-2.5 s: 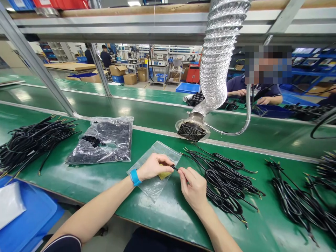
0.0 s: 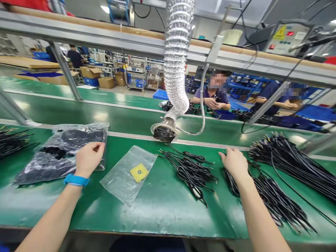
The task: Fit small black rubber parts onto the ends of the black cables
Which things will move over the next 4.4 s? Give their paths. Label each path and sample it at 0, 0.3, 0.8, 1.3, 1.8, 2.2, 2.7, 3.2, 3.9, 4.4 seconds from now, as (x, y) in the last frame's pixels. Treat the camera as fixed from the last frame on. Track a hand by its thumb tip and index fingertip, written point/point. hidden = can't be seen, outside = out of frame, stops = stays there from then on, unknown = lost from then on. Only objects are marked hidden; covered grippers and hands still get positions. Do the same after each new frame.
coiled black cable: hidden hidden hidden (185, 171) (175, 175) (176, 176) stops
small black rubber part: hidden hidden hidden (92, 142) (126, 147) (135, 153) (143, 160) (143, 161) (148, 170) (150, 170)
left hand: (104, 145)/(103, 147) (86, 153)/(86, 154) (85, 150)/(86, 150) (93, 145)/(94, 139) (128, 148)/(129, 144) (135, 152)/(137, 149) (142, 161)/(147, 158) (142, 161)/(146, 157) (148, 173)/(149, 170) (150, 173)/(150, 170)
right hand: (218, 153)/(224, 150) (177, 148)/(178, 145) unknown

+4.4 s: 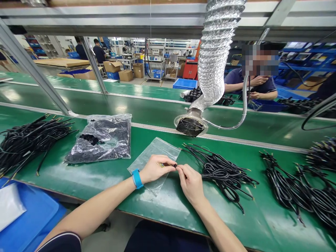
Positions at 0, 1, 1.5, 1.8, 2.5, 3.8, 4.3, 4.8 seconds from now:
coiled black cable: (209, 177) (214, 177) outside outside hidden hidden hidden hidden
small black rubber part: hidden hidden hidden hidden hidden (130, 134) (170, 151) (174, 154)
left hand: (176, 168)/(176, 165) (177, 169)/(178, 160) (168, 159)/(169, 154) (167, 157)/(169, 156) (113, 145)/(113, 143) (134, 138)/(132, 132) (172, 152)/(172, 148) (172, 156)/(175, 150)
right hand: (178, 168)/(177, 169) (182, 167)/(181, 169) outside (304, 163)/(311, 163) (201, 142)/(201, 145) (174, 169)/(173, 171) (185, 164)/(182, 162) (183, 164)/(181, 162)

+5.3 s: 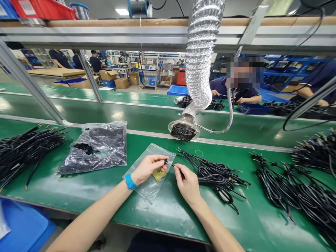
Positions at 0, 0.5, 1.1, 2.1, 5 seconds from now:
left hand: (167, 161)/(169, 158) (167, 162)/(168, 158) (167, 164)/(168, 160) (168, 166)/(169, 154) (131, 159)/(134, 159)

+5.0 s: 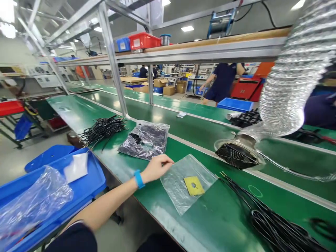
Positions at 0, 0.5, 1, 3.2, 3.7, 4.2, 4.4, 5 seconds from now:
coiled black cable: hidden hidden hidden (275, 242) (275, 243) (275, 240) (275, 239) (269, 234)
small black rubber part: hidden hidden hidden hidden (186, 183) (197, 182) (197, 182) (200, 192)
left hand: (173, 163)/(175, 164) (144, 146)/(144, 145) unknown

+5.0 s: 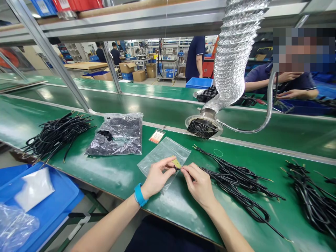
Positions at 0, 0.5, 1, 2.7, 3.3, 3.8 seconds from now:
coiled black cable: hidden hidden hidden hidden (243, 203) (213, 184)
left hand: (175, 169)/(176, 158) (178, 174)/(183, 162) (174, 169)/(172, 155) (129, 139)/(128, 138) (119, 130)/(117, 131) (155, 152)/(155, 147)
right hand: (183, 170)/(181, 171) (182, 171)/(181, 179) (181, 169)/(178, 169) unknown

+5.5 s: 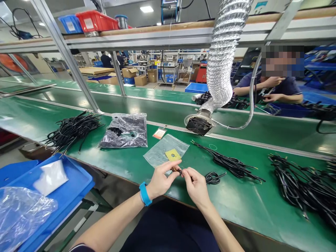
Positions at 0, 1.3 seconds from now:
coiled black cable: (211, 178) (183, 174)
right hand: (184, 170)/(183, 179) (185, 178)/(187, 175)

